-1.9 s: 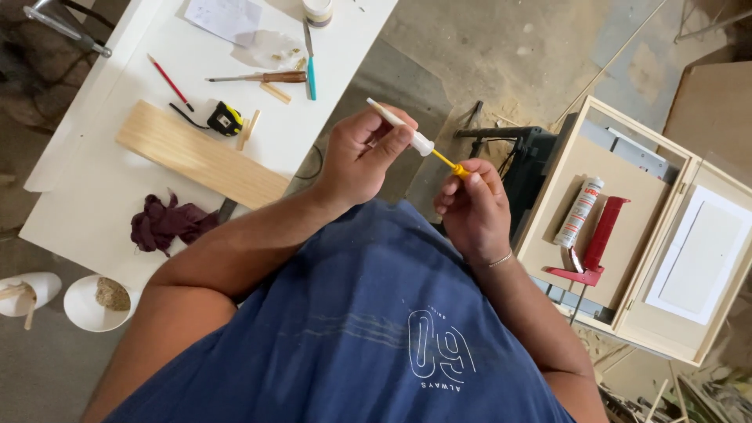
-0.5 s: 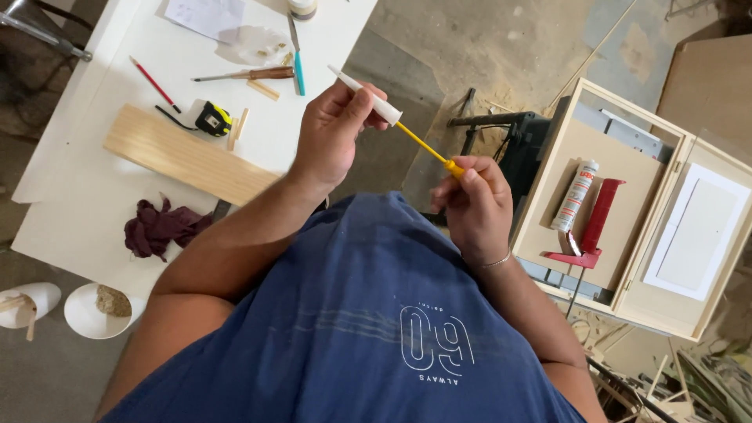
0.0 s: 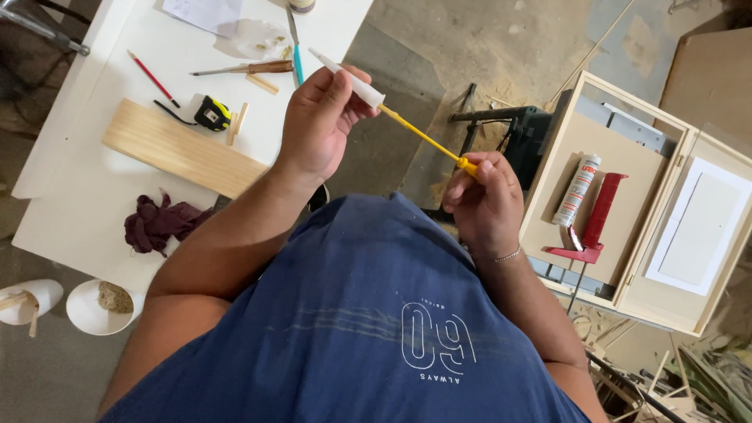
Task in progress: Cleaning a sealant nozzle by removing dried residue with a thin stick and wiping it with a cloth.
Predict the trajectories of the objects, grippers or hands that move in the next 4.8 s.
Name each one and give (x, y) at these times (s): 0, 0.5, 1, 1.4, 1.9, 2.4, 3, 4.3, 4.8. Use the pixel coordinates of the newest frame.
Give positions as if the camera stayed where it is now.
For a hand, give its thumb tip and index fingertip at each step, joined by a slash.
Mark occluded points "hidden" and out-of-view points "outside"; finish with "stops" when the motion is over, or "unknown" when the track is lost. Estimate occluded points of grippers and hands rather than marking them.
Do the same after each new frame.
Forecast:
white plastic sealant nozzle: (348, 79) (343, 81) (338, 83) (339, 88) (351, 97) (360, 96) (352, 77) (387, 104) (391, 95)
thin yellow screwdriver: (432, 143) (439, 158) (436, 171) (433, 171) (415, 146) (410, 147) (422, 150) (422, 153) (422, 146)
left hand: (344, 77)/(367, 82) (329, 71)/(355, 82) (326, 68)/(348, 87) (322, 71)/(351, 91) (342, 83)/(359, 99) (352, 89)/(364, 95) (338, 70)/(360, 72) (395, 108)/(405, 108) (404, 100)/(409, 109)
right hand: (483, 165)/(467, 162) (487, 193)/(480, 188) (474, 212)/(471, 206) (455, 204)/(459, 202) (440, 171)/(430, 163) (442, 173)/(429, 165) (462, 172)/(449, 174) (442, 170)/(430, 163) (432, 169)/(432, 161)

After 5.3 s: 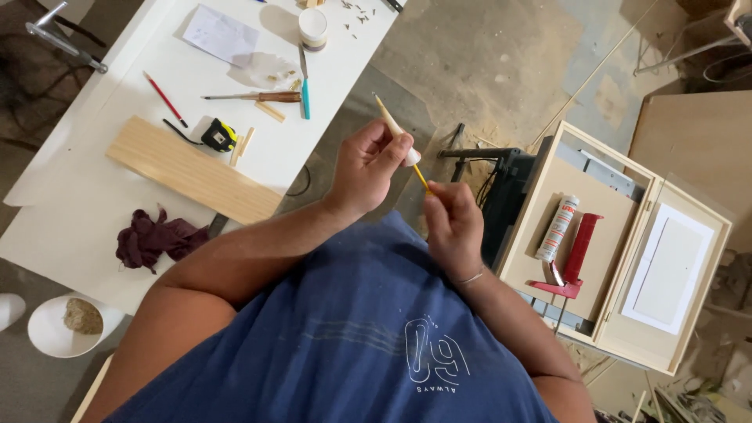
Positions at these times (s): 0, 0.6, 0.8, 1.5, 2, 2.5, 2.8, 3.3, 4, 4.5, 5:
white plastic sealant nozzle: (396, 129) (399, 123) (401, 127) (402, 144) (406, 136) (398, 132) (403, 134) (406, 134) (388, 133) (385, 121) (383, 111)
thin yellow screwdriver: (421, 176) (419, 178) (421, 181) (420, 196) (427, 183) (414, 184) (417, 190) (419, 192) (412, 182) (405, 182) (410, 188)
left hand: (409, 135)/(408, 151) (405, 127)/(415, 131) (400, 131)/(415, 130) (416, 152)/(430, 147) (412, 143)/(414, 135) (396, 133)/(410, 130) (399, 138)/(415, 136) (402, 137)/(416, 133) (388, 123)/(397, 130) (380, 116)/(397, 122) (375, 106)/(396, 104)
right hand: (431, 194)/(431, 182) (437, 198)/(428, 192) (441, 200)/(423, 199) (427, 215)/(419, 212) (431, 203)/(433, 193) (430, 202)/(417, 201) (437, 204)/(418, 214) (437, 213)/(422, 222) (431, 205)/(420, 195) (424, 203)/(412, 201) (430, 207)/(411, 210)

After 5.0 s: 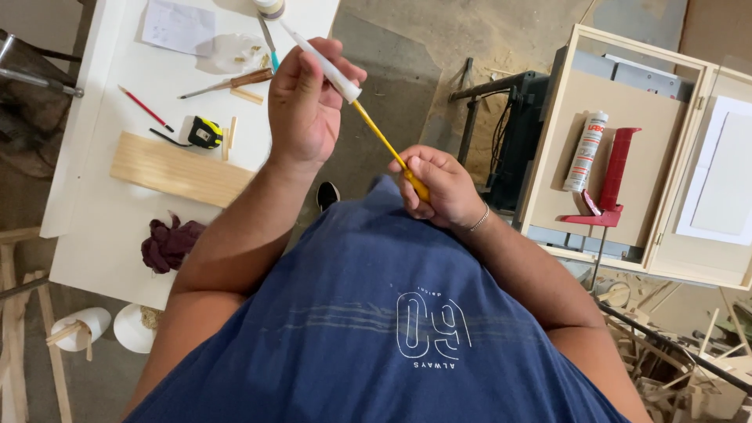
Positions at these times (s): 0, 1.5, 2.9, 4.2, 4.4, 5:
white plastic sealant nozzle: (323, 63) (284, 60) (324, 64) (392, 118) (407, 125) (354, 147)
thin yellow screwdriver: (387, 143) (396, 136) (453, 120) (464, 120) (492, 122) (507, 105)
left hand: (311, 60)/(338, 51) (259, 37)/(288, 57) (327, 77)/(330, 58) (397, 103)/(388, 122) (417, 112)/(403, 123) (345, 134)/(350, 142)
right hand: (412, 159)/(393, 168) (421, 167)/(436, 164) (468, 157)/(477, 160) (482, 155)/(475, 155) (507, 151)/(487, 156) (505, 141)/(501, 142)

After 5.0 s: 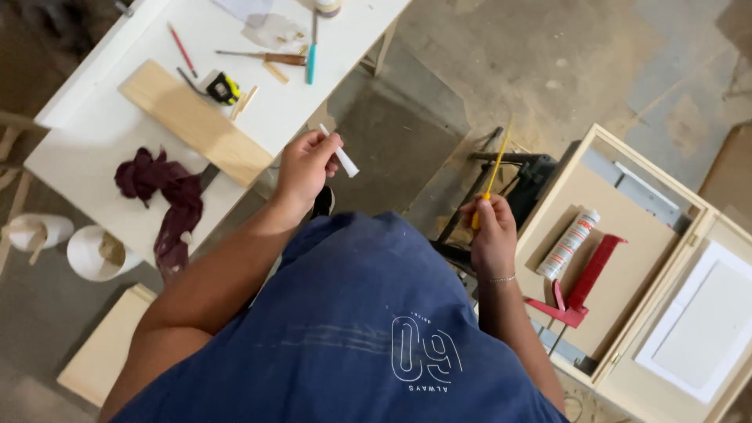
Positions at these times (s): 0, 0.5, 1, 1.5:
white plastic sealant nozzle: (341, 153) (314, 113) (397, 48) (470, 191)
thin yellow screwdriver: (495, 170) (465, 126) (495, 166) (477, 315)
left hand: (337, 137)/(340, 147) (312, 97)/(314, 105) (405, 36)/(404, 40) (482, 186)/(482, 191)
right hand: (482, 202)/(479, 202) (450, 162)/(451, 159) (469, 183)/(464, 186) (446, 322)/(445, 315)

